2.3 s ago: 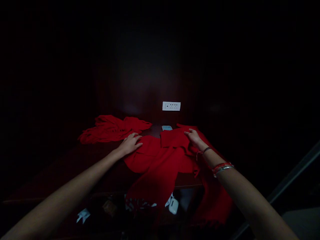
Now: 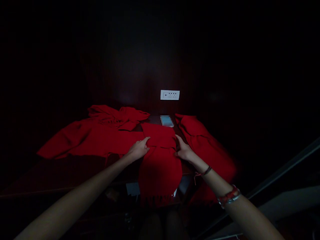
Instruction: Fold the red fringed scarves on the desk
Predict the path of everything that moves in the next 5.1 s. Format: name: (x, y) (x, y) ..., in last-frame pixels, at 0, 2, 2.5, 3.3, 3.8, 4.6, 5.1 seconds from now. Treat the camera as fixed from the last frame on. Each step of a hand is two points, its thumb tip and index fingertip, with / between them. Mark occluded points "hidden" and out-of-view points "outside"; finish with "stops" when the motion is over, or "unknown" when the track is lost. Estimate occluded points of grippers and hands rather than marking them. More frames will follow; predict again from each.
left hand: (147, 148)/(150, 138) (155, 143)/(159, 137) (157, 140)/(161, 141) (157, 139)/(153, 131) (153, 136)/(151, 129) (153, 137)/(146, 130) (150, 140)/(142, 133)
right hand: (175, 155)/(175, 135) (179, 142)/(177, 136) (175, 146)/(172, 140) (161, 140)/(166, 133) (159, 135)/(162, 131) (155, 139)/(157, 132) (150, 134)/(155, 134)

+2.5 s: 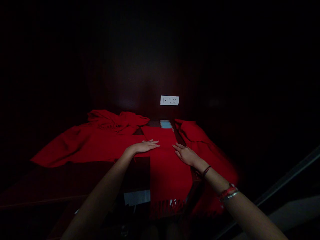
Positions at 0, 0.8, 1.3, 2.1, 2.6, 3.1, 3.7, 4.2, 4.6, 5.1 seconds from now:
red fringed scarf: (154, 151) (153, 153) (152, 151) (151, 152) (151, 152) (151, 149) (147, 155) (153, 155) (152, 156) (150, 158)
left hand: (157, 146)/(161, 147) (157, 145)/(153, 137) (153, 141)/(151, 134) (153, 143)/(146, 135) (149, 145)/(141, 138) (152, 152)/(144, 144) (141, 159)/(127, 150) (151, 138)/(148, 132) (151, 135)/(151, 130) (147, 148)/(147, 139)
right hand: (175, 152)/(172, 146) (161, 146)/(165, 138) (159, 141)/(162, 136) (155, 144)/(157, 137) (149, 140)/(154, 139) unknown

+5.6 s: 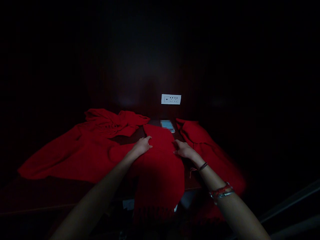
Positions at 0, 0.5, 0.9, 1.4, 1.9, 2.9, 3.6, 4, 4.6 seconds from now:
red fringed scarf: (151, 160) (154, 160) (152, 160) (151, 160) (150, 162) (147, 162) (144, 164) (142, 164) (142, 164)
left hand: (151, 146)/(152, 139) (151, 147)/(154, 140) (149, 145)/(150, 138) (145, 155)/(144, 147) (147, 159)/(146, 150) (145, 138)/(141, 138) (149, 136)/(142, 132) (149, 152)/(142, 134) (150, 147)/(143, 134)
right hand: (175, 152)/(174, 142) (173, 147)/(170, 143) (155, 144)/(151, 142) (152, 145)/(146, 142) (153, 130)/(150, 132) (152, 142)/(150, 139) (152, 127)/(152, 128) (149, 126)/(149, 126) (152, 122)/(150, 121)

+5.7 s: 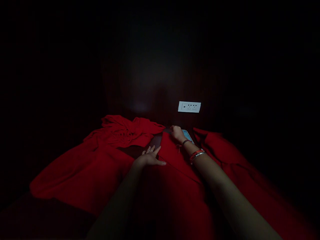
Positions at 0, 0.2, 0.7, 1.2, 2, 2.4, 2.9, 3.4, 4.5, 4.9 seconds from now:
red fringed scarf: (158, 180) (159, 178) (162, 177) (162, 178) (162, 180) (162, 180) (162, 180) (162, 181) (164, 184) (162, 182)
left hand: (167, 165)/(161, 146) (167, 164)/(160, 145) (170, 158)/(166, 149) (170, 159)/(165, 148) unknown
right hand: (172, 132)/(170, 130) (180, 138)/(179, 136) (187, 145)/(185, 143) (172, 151)/(176, 144) (176, 158)/(175, 149) (178, 157)/(178, 148) (173, 159)/(172, 149) (188, 156)/(184, 153) (199, 185)/(200, 178) (185, 157)/(185, 153)

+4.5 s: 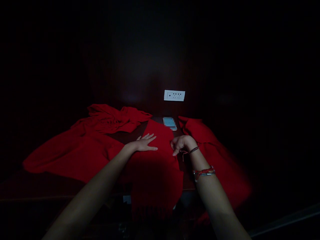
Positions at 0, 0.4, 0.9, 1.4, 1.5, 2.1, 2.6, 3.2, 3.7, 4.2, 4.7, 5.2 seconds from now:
left hand: (157, 150)/(156, 137) (158, 144)/(156, 135) (158, 144)/(151, 135) (155, 140)/(150, 133) (155, 140)/(150, 133) (155, 140)/(149, 132) (156, 143)/(152, 133) (156, 141)/(152, 134) (152, 138)/(147, 132) (153, 137)/(146, 132) (153, 137)/(145, 132) (153, 137)/(143, 132)
right hand: (173, 159)/(176, 154) (166, 139)/(167, 137) (163, 137)/(169, 132) (160, 133)/(165, 129) (160, 133)/(165, 128) (160, 143)/(162, 132) (163, 152)/(162, 137) (166, 143)/(168, 134) (152, 131)/(154, 126) (150, 126)/(151, 122) (148, 126)/(148, 123) (154, 132)/(145, 129)

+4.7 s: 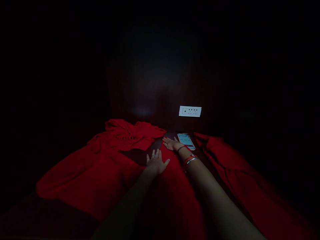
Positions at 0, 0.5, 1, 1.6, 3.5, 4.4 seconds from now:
red fringed scarf: (158, 185) (158, 185) (157, 184) (162, 184) (154, 194) (185, 182)
left hand: (169, 158)/(160, 151) (169, 158)/(158, 151) (169, 158)/(158, 151) (170, 158)/(165, 151) (113, 177)/(113, 176) (170, 151)/(168, 147)
right hand: (163, 143)/(161, 140) (170, 151)/(159, 147) (167, 141)/(161, 137) (178, 165)/(178, 155) (164, 156)/(162, 146) (269, 128)/(271, 118)

